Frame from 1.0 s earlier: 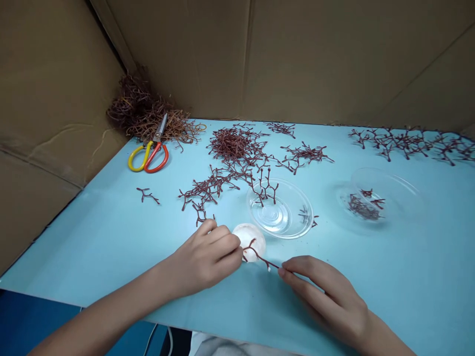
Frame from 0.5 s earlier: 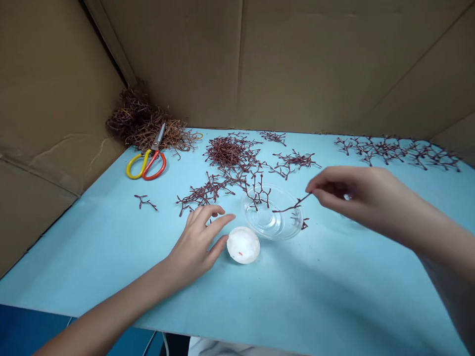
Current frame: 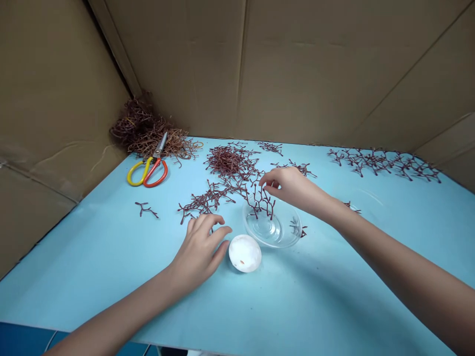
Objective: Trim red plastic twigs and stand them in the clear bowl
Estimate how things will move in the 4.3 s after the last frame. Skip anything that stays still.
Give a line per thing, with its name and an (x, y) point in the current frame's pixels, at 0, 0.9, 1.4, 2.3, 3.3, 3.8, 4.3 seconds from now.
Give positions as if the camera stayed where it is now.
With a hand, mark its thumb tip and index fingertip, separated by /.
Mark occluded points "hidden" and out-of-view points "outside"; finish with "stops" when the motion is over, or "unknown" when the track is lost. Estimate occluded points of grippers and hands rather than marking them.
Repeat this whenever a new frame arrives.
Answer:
red plastic twig: hidden (187, 193) (216, 278) (267, 254) (269, 257) (252, 254) (256, 260)
left hand: (223, 238)/(231, 234) (191, 193)/(189, 196) (238, 255)/(229, 265) (240, 238)/(239, 257) (243, 242)/(240, 254) (225, 236)/(222, 253) (231, 242)/(229, 256)
right hand: (271, 186)/(260, 190) (285, 220)/(276, 224) (246, 242)/(239, 253) (291, 264)/(289, 281) (303, 273)/(290, 274) (282, 266)/(271, 264) (282, 266)/(271, 269)

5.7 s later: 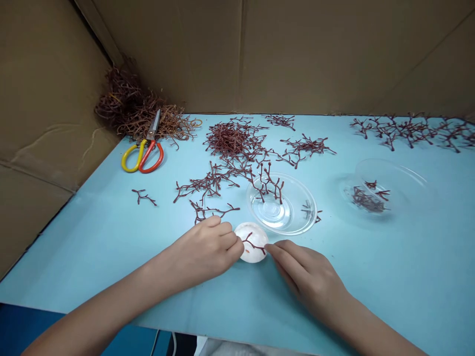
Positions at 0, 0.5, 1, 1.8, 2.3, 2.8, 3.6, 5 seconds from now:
red plastic twig: (224, 212) (224, 212) (224, 212) (224, 212) (224, 212) (224, 212) (223, 203) (259, 239)
left hand: (235, 241)/(228, 251) (231, 237)/(222, 251) (219, 227)/(213, 243) (227, 242)/(215, 258) (225, 233)/(223, 241) (217, 212)/(217, 204) (215, 207)/(219, 212) (228, 227)/(238, 236)
right hand: (279, 256)/(266, 248) (283, 254)/(271, 252) (279, 251)/(265, 250) (294, 261)/(272, 257) (300, 255)/(279, 253) unknown

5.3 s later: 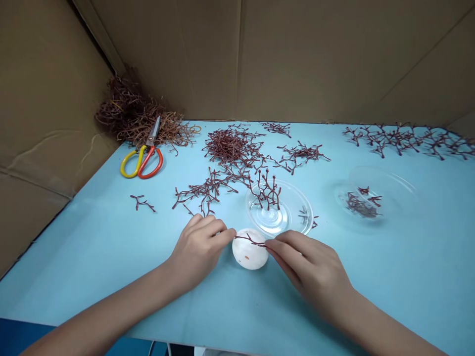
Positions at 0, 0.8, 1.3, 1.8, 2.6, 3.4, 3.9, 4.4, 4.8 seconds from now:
red plastic twig: (254, 242) (243, 241) (240, 238) (248, 239) (244, 235) (243, 236) (248, 243) (244, 243) (241, 243)
left hand: (226, 230)/(234, 237) (214, 225)/(222, 233) (216, 224)/(221, 229) (218, 226)/(227, 230) (217, 224)/(224, 225) (217, 224)/(222, 225) (222, 229)/(220, 237) stops
right hand: (275, 247)/(267, 247) (260, 246)/(254, 251) (254, 244)/(251, 249) (273, 245)/(263, 243) (268, 245)/(259, 244) (263, 247)/(257, 247) (273, 253)/(269, 254) (262, 253)/(263, 258) (256, 252)/(258, 259)

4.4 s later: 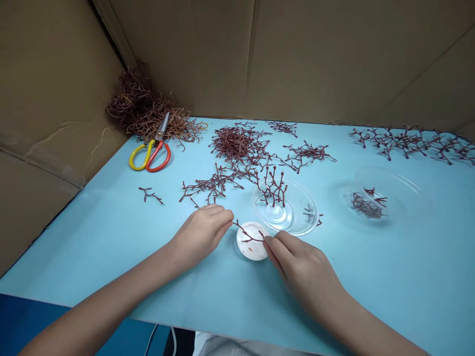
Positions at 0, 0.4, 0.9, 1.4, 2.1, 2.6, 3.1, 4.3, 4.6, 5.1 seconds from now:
red plastic twig: (250, 236) (248, 236) (254, 237) (254, 242) (260, 239) (262, 237) (257, 239) (249, 232) (249, 233) (245, 233)
left hand: (229, 220)/(228, 229) (229, 220)/(226, 230) (233, 223)/(231, 231) (235, 229)/(234, 239) (237, 226)/(242, 234) (240, 227)/(240, 239) (237, 230)/(237, 242) (230, 227)/(233, 233) (231, 228)/(237, 219) (231, 227)/(239, 218)
right hand: (269, 245)/(268, 252) (263, 244)/(264, 252) (278, 245)/(272, 245) (273, 247)/(268, 249) (289, 243)/(283, 247) (286, 248)/(282, 260) (273, 247)/(271, 258) (268, 243)/(259, 246) (265, 240)/(254, 235) (262, 243)/(250, 233)

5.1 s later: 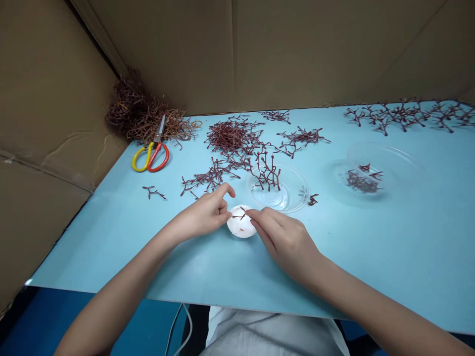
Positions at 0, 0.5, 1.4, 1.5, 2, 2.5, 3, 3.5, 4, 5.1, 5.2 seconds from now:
red plastic twig: (241, 215) (241, 209) (228, 214) (228, 209) (253, 200) (272, 171) hidden hidden hidden hidden hidden
red plastic twig: hidden hidden hidden hidden hidden (216, 206) (216, 206) (213, 211) (215, 206) (247, 205) (246, 209)
left hand: (229, 212)/(236, 203) (223, 200)/(223, 199) (214, 200)/(218, 203) (212, 197)/(216, 201) (226, 189)/(226, 195) (255, 164)/(257, 175) (235, 155)/(235, 149) (211, 200)/(211, 205) (207, 206)/(215, 208) (237, 211)/(242, 209) (230, 209)/(237, 204)
right hand: (255, 220)/(246, 214) (266, 220)/(259, 223) (244, 220)/(243, 227) (245, 216)/(246, 225) (275, 206)/(272, 213) (335, 201)/(323, 201) (349, 217)/(325, 212) (338, 226)/(321, 224) (340, 228)/(321, 227) (264, 203)/(259, 212) (265, 203)/(261, 213)

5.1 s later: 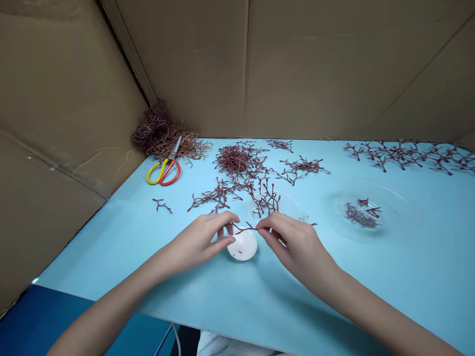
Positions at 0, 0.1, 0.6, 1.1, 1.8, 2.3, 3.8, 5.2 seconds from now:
red plastic twig: (244, 228) (243, 232) (239, 235) (235, 233) (238, 232) (234, 234) (224, 230) (242, 236)
left hand: (235, 233)/(240, 231) (229, 230)/(236, 226) (225, 236)/(226, 245) (219, 233)/(218, 244) (224, 229)/(224, 237) (219, 228)/(218, 237) (211, 223)/(210, 231) (229, 232)/(227, 237)
right hand: (259, 227)/(255, 236) (261, 228)/(257, 237) (255, 236)/(256, 249) (248, 234)/(249, 247) (253, 237)/(251, 243) (249, 240)/(249, 252) (243, 235)/(242, 246) (259, 237)/(256, 242)

